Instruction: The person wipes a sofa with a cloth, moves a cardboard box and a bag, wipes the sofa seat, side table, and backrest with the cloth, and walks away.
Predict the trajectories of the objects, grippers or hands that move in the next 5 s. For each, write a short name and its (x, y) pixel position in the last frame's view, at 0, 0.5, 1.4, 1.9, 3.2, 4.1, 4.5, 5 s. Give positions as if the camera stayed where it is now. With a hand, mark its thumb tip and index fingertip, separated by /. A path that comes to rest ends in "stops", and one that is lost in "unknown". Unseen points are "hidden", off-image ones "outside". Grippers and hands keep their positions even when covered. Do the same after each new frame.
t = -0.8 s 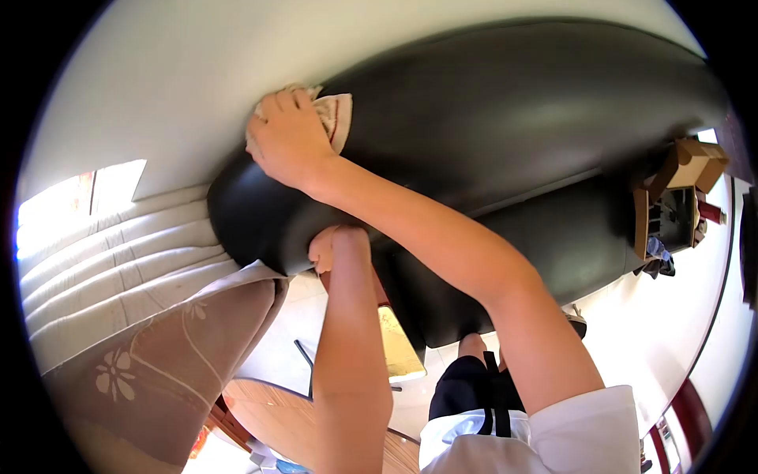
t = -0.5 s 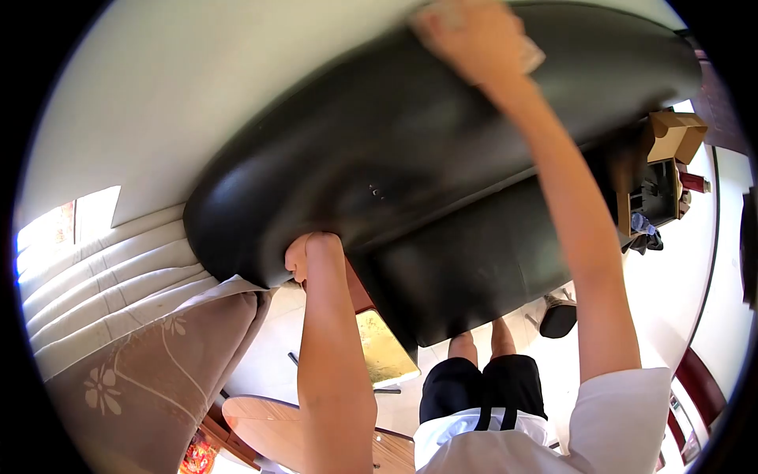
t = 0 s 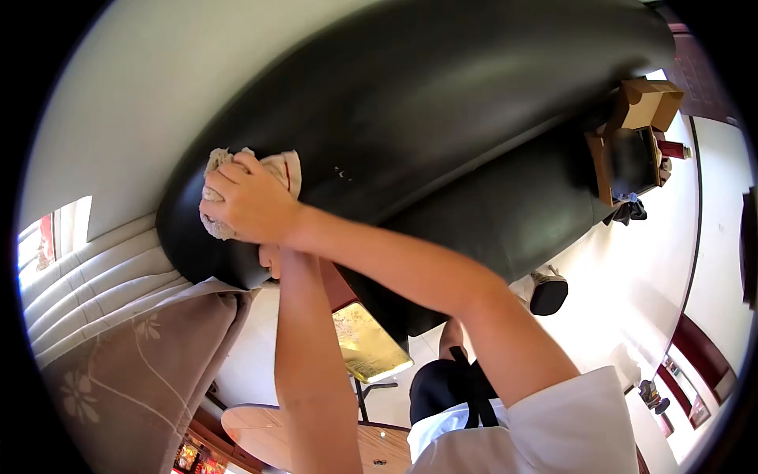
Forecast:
beige cleaning cloth: (251, 184) (367, 106) (465, 18) outside (541, 8) (603, 5) (645, 14) (618, 3)
left hand: (264, 239)/(270, 237) (266, 243)/(272, 242) (289, 239)/(290, 230) (379, 32)/(373, 33) (373, 33)/(359, 38) (393, 4)/(376, 9) outside outside
right hand: (227, 216)/(220, 204) (330, 129)/(332, 113) (420, 15)/outside (444, 2)/outside outside outside (633, 1)/outside outside

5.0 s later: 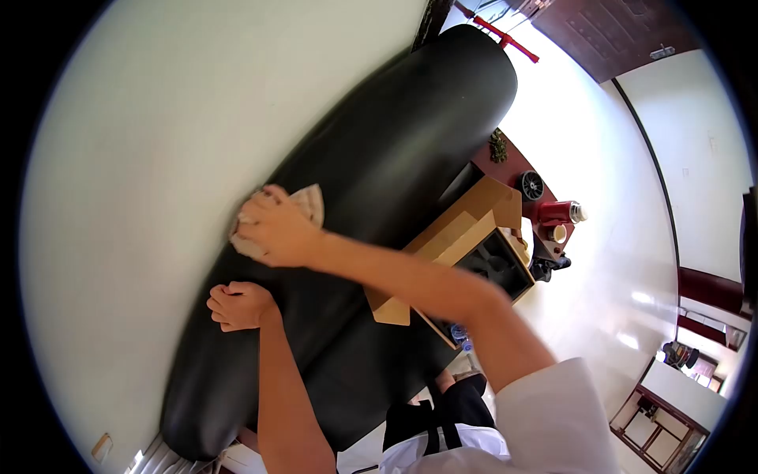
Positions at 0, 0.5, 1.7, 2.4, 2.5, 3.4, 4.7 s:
beige cleaning cloth: (277, 219) (282, 214) (441, 67) (487, 41) (489, 54) outside (591, 458)
left hand: (228, 286)/(225, 287) (231, 287)/(230, 289) (228, 288)/(226, 290) (228, 286)/(226, 290) (229, 285)/(226, 288) (347, 428)/(344, 425) (581, 425)/(576, 426)
right hand: (256, 244)/(246, 228) (256, 220)/(261, 207) (415, 68)/(434, 54) (476, 34)/(495, 34) (479, 44)/(499, 49) outside (591, 457)/(594, 454)

